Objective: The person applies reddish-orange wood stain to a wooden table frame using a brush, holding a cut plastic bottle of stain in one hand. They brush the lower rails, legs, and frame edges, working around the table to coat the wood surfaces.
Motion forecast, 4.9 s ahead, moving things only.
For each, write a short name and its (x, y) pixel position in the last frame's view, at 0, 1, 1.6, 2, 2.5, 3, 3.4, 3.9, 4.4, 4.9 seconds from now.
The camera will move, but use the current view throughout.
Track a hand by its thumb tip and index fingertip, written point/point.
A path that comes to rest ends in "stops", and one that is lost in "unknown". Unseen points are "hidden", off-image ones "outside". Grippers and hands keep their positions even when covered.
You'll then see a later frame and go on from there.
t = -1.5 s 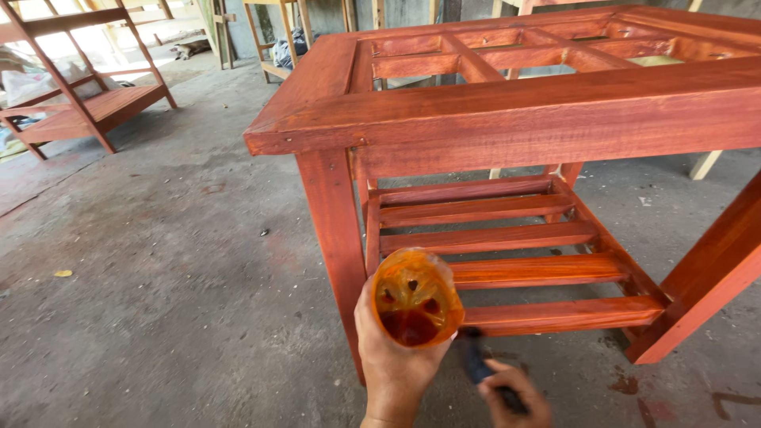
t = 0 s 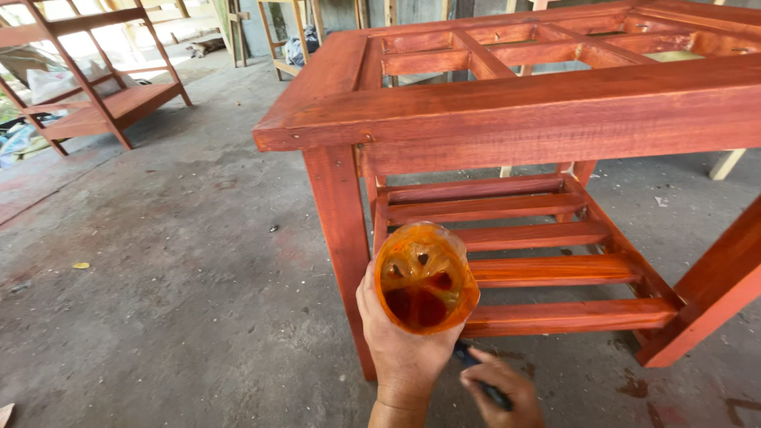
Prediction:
cut plastic bottle of orange stain: (424, 279) (439, 263) (451, 256) (438, 260) (432, 265) (444, 257) (454, 257) (447, 254) (454, 250) (484, 264)
black paintbrush: (478, 372) (489, 327) (642, 294) (666, 254) (613, 269) (559, 284) (619, 279) (609, 272) (532, 313) (673, 301)
left hand: (466, 302)/(381, 256) (481, 295)/(396, 247) (491, 289)/(409, 242) (477, 294)/(394, 236) (466, 294)/(383, 239) (486, 290)/(395, 231) (493, 295)/(405, 229) (487, 295)/(398, 226) (497, 291)/(412, 228) (528, 303)/(440, 236)
right hand: (463, 385)/(464, 375) (461, 318)/(466, 318) (636, 297)/(645, 292) (653, 247)/(661, 249) (436, 307)/(432, 287) (594, 305)/(570, 303) (644, 292)/(622, 293) (611, 284)/(599, 284) (530, 323)/(532, 314) (671, 304)/(668, 297)

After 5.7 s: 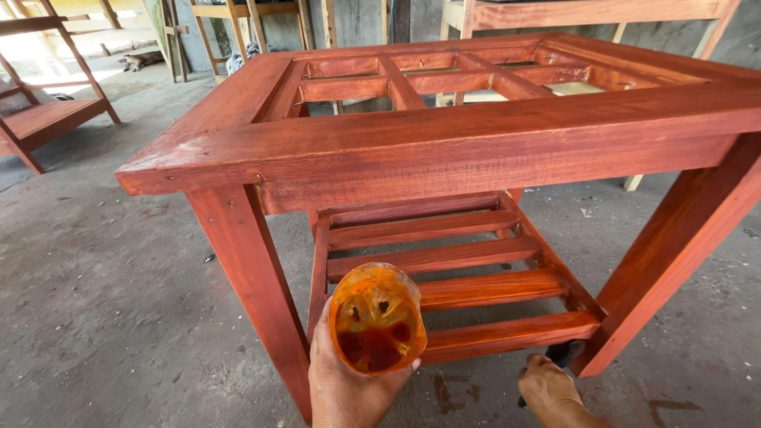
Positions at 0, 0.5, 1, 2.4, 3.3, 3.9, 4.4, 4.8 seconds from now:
cut plastic bottle of orange stain: (377, 320) (387, 333) (396, 341) (424, 329) (425, 335) (449, 340) (446, 333) (426, 318)
black paintbrush: (551, 365) (550, 363) (554, 366) (535, 301) (523, 298) (563, 309) (556, 352) (594, 289)
left hand: (423, 359)/(344, 293) (425, 362)/(357, 298) (431, 361)/(354, 303) (448, 363)/(369, 287) (455, 362)/(370, 292) (485, 371)/(408, 302) (487, 367)/(409, 296) (374, 293)/(413, 277)
right hand: (537, 387)/(536, 375) (546, 385)/(538, 375) (555, 390)/(541, 375) (530, 311)/(544, 306) (524, 290)/(527, 288) (562, 315)/(564, 305) (554, 354)/(560, 355) (599, 283)/(608, 278)

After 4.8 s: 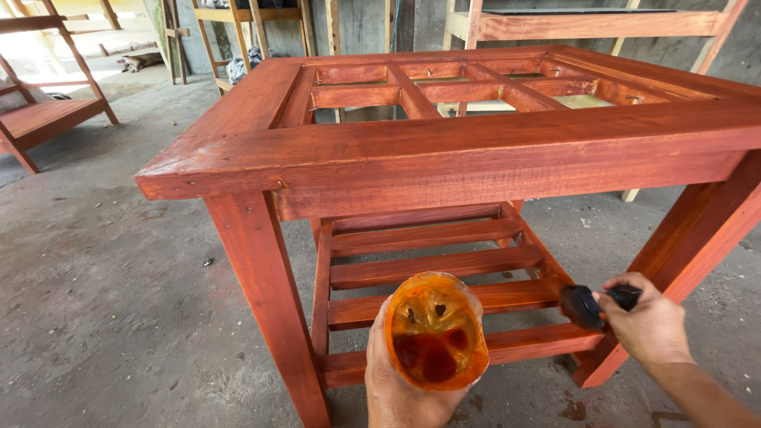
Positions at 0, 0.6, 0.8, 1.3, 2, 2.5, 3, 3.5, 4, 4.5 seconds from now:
cut plastic bottle of orange stain: (435, 332) (398, 333) (392, 329) (421, 322) (364, 322) (262, 344) (270, 354) (306, 346) (364, 334) (332, 318)
black paintbrush: (598, 302) (496, 329) (460, 338) (528, 319) (443, 316) (376, 313) (385, 310) (486, 321) (579, 331) (459, 335)
left hand: (383, 305)/(421, 289) (338, 312)/(371, 294) (337, 295)/(395, 272) (367, 296)/(406, 277) (409, 381)/(336, 292) outside/(229, 300) outside/(229, 313) outside/(279, 302) (393, 423)/(340, 297) (368, 412)/(308, 273)
right hand: (603, 296)/(612, 291) (411, 353)/(408, 328) (441, 353)/(428, 335) (545, 333)/(549, 330) (402, 339)/(392, 319) (358, 324)/(348, 311) (365, 320)/(360, 312) (366, 354)/(375, 343) (577, 327)/(584, 322) (461, 337)/(467, 326)

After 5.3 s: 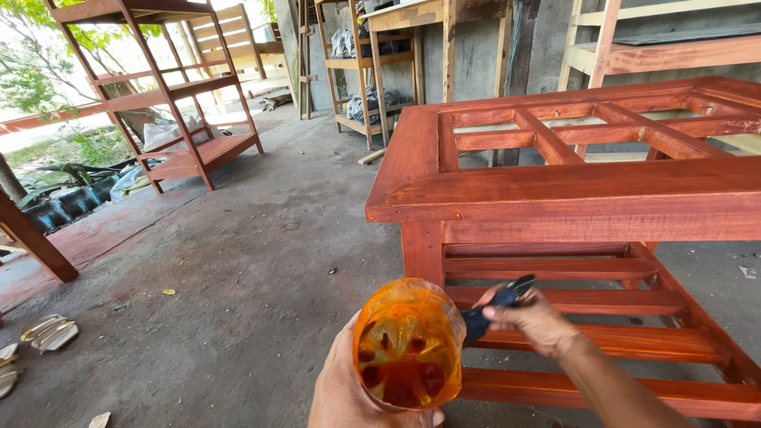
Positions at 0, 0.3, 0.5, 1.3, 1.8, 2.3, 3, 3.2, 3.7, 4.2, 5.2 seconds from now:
cut plastic bottle of orange stain: (408, 345) (427, 342) (412, 337) (414, 337) (399, 335) (404, 332) (409, 327) (397, 310) (430, 298) (547, 307) (393, 288)
black paintbrush: (492, 308) (504, 254) (496, 261) (493, 335) (471, 315) (474, 295) (509, 257) (529, 296) (570, 276) outside (559, 295)
left hand: (441, 406)/(393, 300) (462, 400)/(412, 289) (452, 394)/(400, 290) (450, 398)/(394, 292) (444, 392)/(388, 290) (443, 390)/(379, 289) (452, 381)/(397, 286) (451, 357)/(380, 262) (487, 346)/(413, 260) (594, 364)/(542, 262) (458, 328)/(397, 247)
right hand: (487, 310)/(485, 300) (521, 247)/(517, 244) (514, 256)/(511, 253) (476, 331)/(479, 324) (454, 323)/(458, 312) (461, 324)/(458, 314) (523, 246)/(521, 248) (557, 302)/(565, 296) (561, 300)/(570, 290) outside (553, 318)/(561, 319)

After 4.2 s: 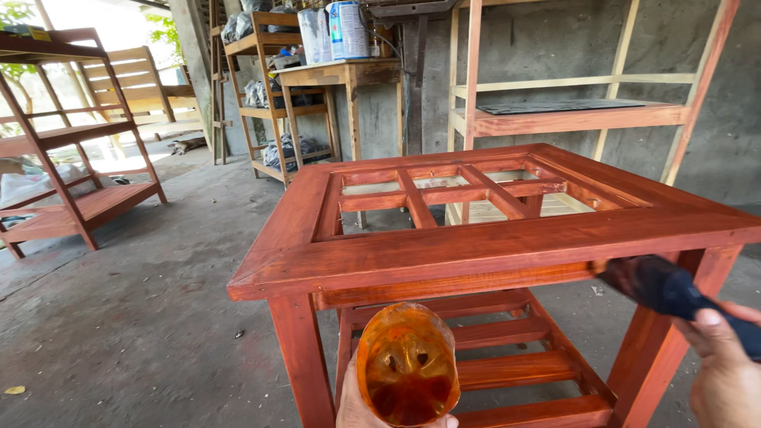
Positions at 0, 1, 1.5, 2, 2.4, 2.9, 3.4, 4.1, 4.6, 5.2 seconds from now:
cut plastic bottle of orange stain: (407, 365) (262, 366) (353, 357) (357, 354) (359, 353) (363, 349) (271, 370) (185, 388) (221, 377) (185, 383)
black paintbrush: (683, 300) (427, 346) (668, 328) (709, 333) outside outside (529, 310) (280, 340) (351, 340) (287, 355)
left hand: (441, 416)/(405, 320) (327, 399)/(270, 320) (411, 388)/(363, 304) (439, 392)/(394, 309) (442, 396)/(397, 311) (420, 389)/(374, 308) (322, 401)/(261, 329) (245, 410)/(167, 348) (284, 396)/(199, 343) (257, 405)/(162, 359)
right hand: (712, 316)/(724, 315) (424, 369)/(429, 369) (665, 338)/(678, 343) (711, 346)/(722, 348) outside outside (498, 326)/(511, 329) (291, 374)/(283, 365) (357, 379)/(355, 368) (303, 381)/(294, 372)

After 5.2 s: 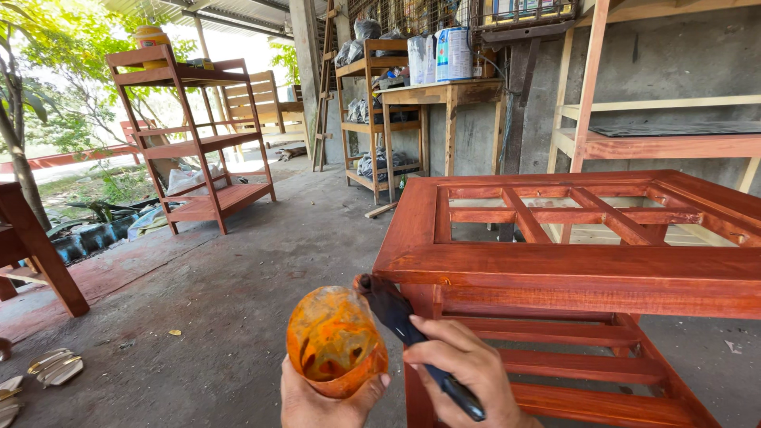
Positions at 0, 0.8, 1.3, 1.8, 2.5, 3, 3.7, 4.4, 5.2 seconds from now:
cut plastic bottle of orange stain: (335, 342) (448, 385) (440, 373) (400, 361) (363, 360) (416, 352) (430, 350) (322, 344) (446, 221)
black paintbrush: (413, 336) (486, 392) (503, 359) (534, 328) (431, 348) (697, 341) outside (405, 296) (538, 244)
left hand: (387, 372)/(319, 321) (477, 417)/(411, 331) (461, 418)/(423, 341) (434, 394)/(396, 341) (398, 380)/(356, 343) (456, 385)/(408, 331) (467, 381)/(424, 321) (366, 359)/(312, 314) (496, 253)/(429, 208)
right hand: (423, 361)/(419, 351) (508, 410)/(484, 389) (505, 391)/(500, 377) (530, 341)/(538, 334) (426, 360)/(433, 348) (682, 341)/(698, 344) outside (389, 296)/(400, 296) (543, 226)/(545, 228)

